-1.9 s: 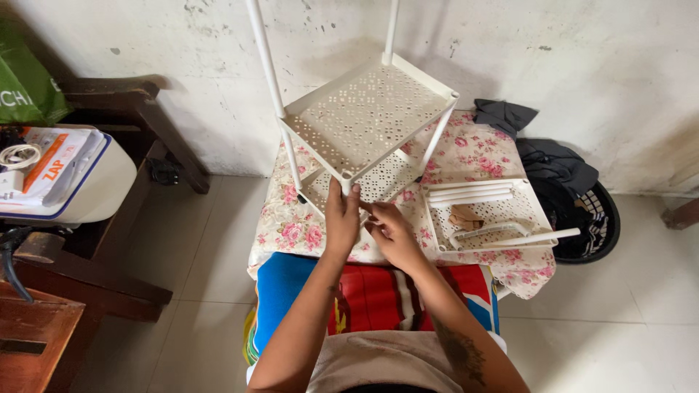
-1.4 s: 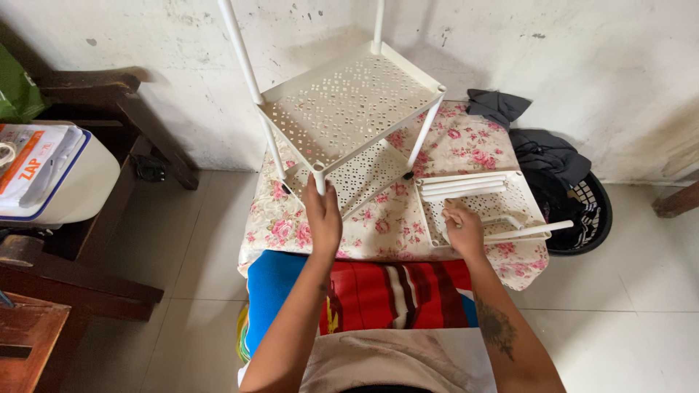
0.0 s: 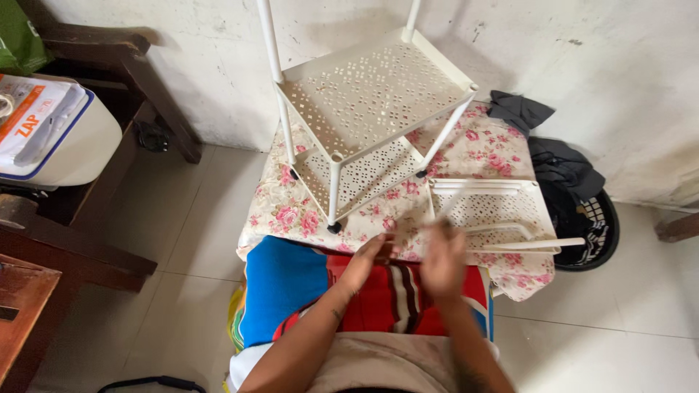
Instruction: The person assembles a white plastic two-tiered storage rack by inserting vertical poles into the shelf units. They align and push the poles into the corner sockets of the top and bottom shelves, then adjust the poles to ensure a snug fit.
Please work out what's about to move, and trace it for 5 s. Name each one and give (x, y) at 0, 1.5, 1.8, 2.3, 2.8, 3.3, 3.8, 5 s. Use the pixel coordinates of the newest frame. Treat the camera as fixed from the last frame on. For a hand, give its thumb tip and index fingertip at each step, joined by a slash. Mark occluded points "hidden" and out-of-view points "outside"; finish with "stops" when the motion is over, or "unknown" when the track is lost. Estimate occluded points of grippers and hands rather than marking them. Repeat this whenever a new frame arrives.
white plastic pole: (446, 210) (406, 218) (417, 234) (427, 252) (399, 219) (419, 244) (422, 249) (400, 222)
small brown cloth: (441, 227) (402, 221) (417, 229) (451, 233) (386, 234) (437, 228) (471, 230) (380, 247)
left hand: (381, 237)/(396, 238) (385, 253)/(394, 269) (392, 260)/(395, 259) (404, 267)/(400, 284) (379, 248)/(385, 263) (395, 264)/(386, 272) (392, 267)/(382, 268) (378, 257)/(377, 247)
right hand: (432, 242)/(429, 227) (409, 207)/(398, 213) (422, 212)/(413, 220) (471, 217)/(462, 217) (402, 223)/(388, 228) (446, 221)/(437, 221) (480, 228)/(477, 219) (385, 230)/(377, 236)

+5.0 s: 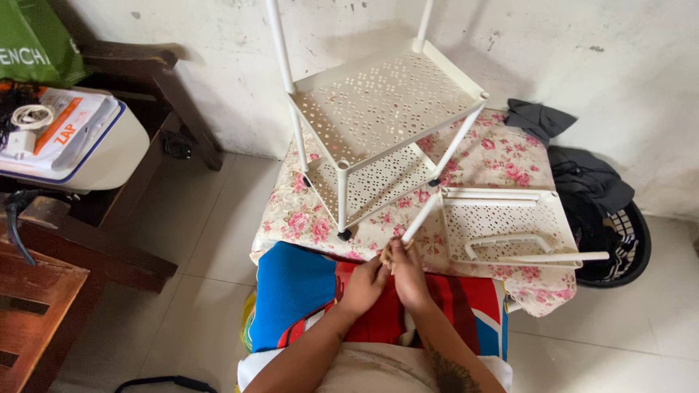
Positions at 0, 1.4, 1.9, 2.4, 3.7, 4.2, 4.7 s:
white plastic pole: (411, 231) (422, 256) (421, 254) (419, 240) (381, 247) (377, 265) (381, 251)
small brown cloth: (390, 255) (433, 246) (434, 248) (407, 255) hidden hidden hidden
left hand: (388, 266)/(388, 255) (393, 266)/(403, 282) (399, 272)/(402, 273) (391, 262)/(397, 272) (393, 248)/(390, 228) (398, 251)/(397, 268) (395, 231)/(397, 247)
right hand: (397, 238)/(388, 244) (453, 228)/(443, 229) (453, 228)/(437, 228) (416, 237)/(402, 244) (381, 266)/(380, 251) (381, 268)/(384, 265) (384, 266)/(385, 265)

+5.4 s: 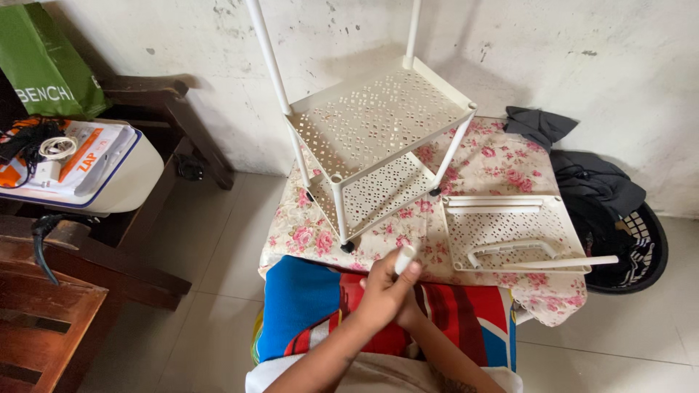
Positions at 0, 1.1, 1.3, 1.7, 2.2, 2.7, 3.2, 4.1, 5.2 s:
white plastic pole: (400, 270) (384, 252) (387, 249) (428, 269) (430, 270) (387, 239) (411, 266) (423, 246) (387, 289)
small brown cloth: hidden hidden (406, 265) (436, 256) (462, 237) (377, 258) (432, 241) (407, 256) hidden
left hand: (420, 264)/(418, 266) (388, 269)/(388, 259) (385, 275)/(382, 269) (412, 299)/(407, 294) (407, 296)/(404, 274) (379, 274)/(382, 267) (395, 285)/(392, 287) (391, 282)/(391, 270) (405, 283)/(397, 297)
right hand: (371, 285)/(379, 267) (382, 299)/(381, 283) (419, 251)/(407, 257) (446, 239)/(432, 253) (495, 221)/(478, 221) (380, 260)/(377, 251) (426, 240)/(422, 238) (404, 252)/(401, 249) (379, 299)/(382, 294)

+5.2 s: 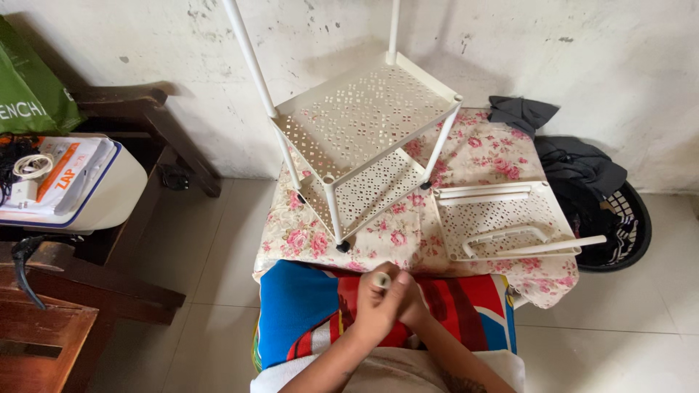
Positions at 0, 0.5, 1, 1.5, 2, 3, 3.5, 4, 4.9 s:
white plastic pole: (386, 285) (398, 273) (397, 266) (392, 264) (409, 247) (438, 279) (433, 281) (437, 278) (421, 251)
small brown cloth: hidden hidden hidden hidden (394, 261) (458, 266) (464, 262) (465, 261) (409, 261)
left hand: (404, 278)/(396, 292) (411, 271)/(409, 264) (406, 269)/(405, 268) (402, 270)/(400, 267) (397, 275)/(396, 280) (416, 295)/(413, 308) (407, 290)/(408, 307) (406, 292)/(405, 305) (394, 281)/(402, 295)
right hand: (378, 295)/(381, 290) (379, 286)/(381, 275) (369, 296)/(373, 287) (381, 289)/(380, 283) (405, 257)/(393, 259) (473, 243)/(466, 245) (477, 240)/(471, 243) (479, 241)/(473, 243) (412, 252)/(402, 257)

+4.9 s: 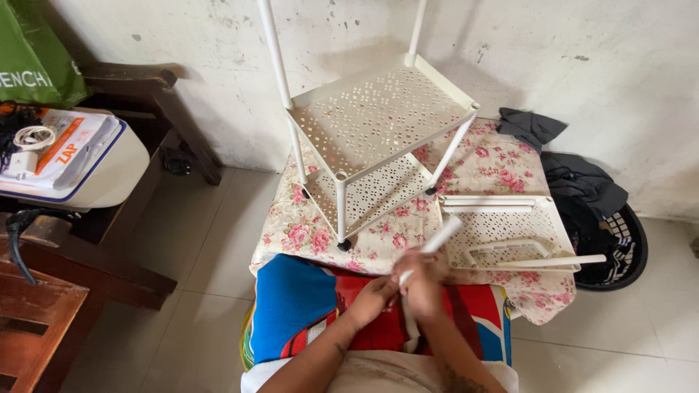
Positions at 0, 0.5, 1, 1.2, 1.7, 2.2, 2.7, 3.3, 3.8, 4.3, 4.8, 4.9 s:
white plastic pole: (425, 252) (434, 268) (423, 253) (434, 270) (431, 253) (382, 268) (394, 291) (396, 276) (397, 261) (381, 243) (418, 278) (421, 283)
small brown cloth: (413, 261) (456, 255) (414, 262) (456, 257) (424, 261) hidden hidden hidden hidden hidden (423, 269) (429, 269)
left hand: (395, 279)/(402, 294) (404, 284)/(401, 298) (395, 277)/(399, 285) (403, 288)/(399, 299) (400, 279)/(405, 290) (385, 265)/(396, 265) (415, 287)/(400, 299) (414, 280)/(405, 282) (407, 279)/(401, 271) (392, 261)/(395, 256) (408, 297)/(402, 283) (412, 300)/(406, 287)
right hand: (417, 252)/(406, 256) (452, 244)/(444, 251) (413, 252)/(406, 259) (456, 247)/(446, 250) (421, 252)/(413, 258) (376, 284)/(375, 266) (375, 292)/(379, 286) (385, 284)/(384, 277) (377, 288)/(378, 280) (384, 278)/(384, 280) (427, 255)/(414, 258) (438, 252)/(425, 258)

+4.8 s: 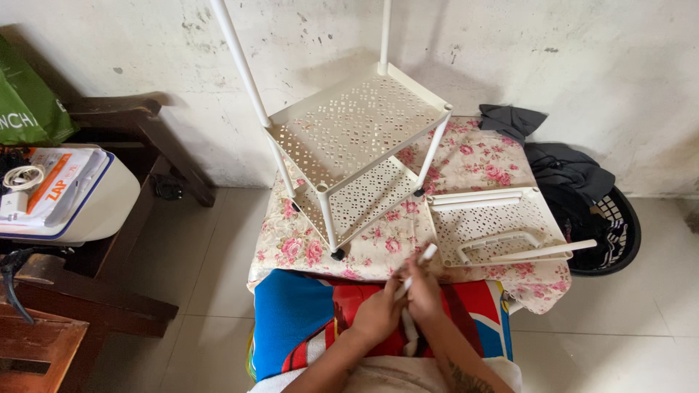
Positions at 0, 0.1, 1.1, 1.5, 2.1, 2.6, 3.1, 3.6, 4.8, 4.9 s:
white plastic pole: (411, 279) (414, 284) (390, 278) (397, 261) (422, 284) (417, 281) (403, 269) (419, 252) (378, 260) (371, 270)
small brown cloth: (415, 270) (421, 270) (428, 265) (390, 266) (449, 259) (436, 264) (403, 267) (414, 262) hidden hidden
left hand: (402, 299)/(396, 286) (406, 302)/(400, 289) (390, 279)/(394, 281) (392, 286)/(388, 275) (406, 303)/(404, 292) (404, 300)/(402, 291) (397, 288)/(395, 279) (393, 286)/(396, 287) (387, 267)/(380, 255) (378, 267)/(379, 261)
right hand: (417, 255)/(405, 260) (428, 252)/(416, 259) (459, 250)/(436, 258) (398, 263)/(389, 260) (459, 242)/(449, 245) (452, 242)/(442, 251) (407, 253)/(401, 263) (411, 254)/(403, 264) (388, 283)/(385, 270) (382, 286)/(377, 276)

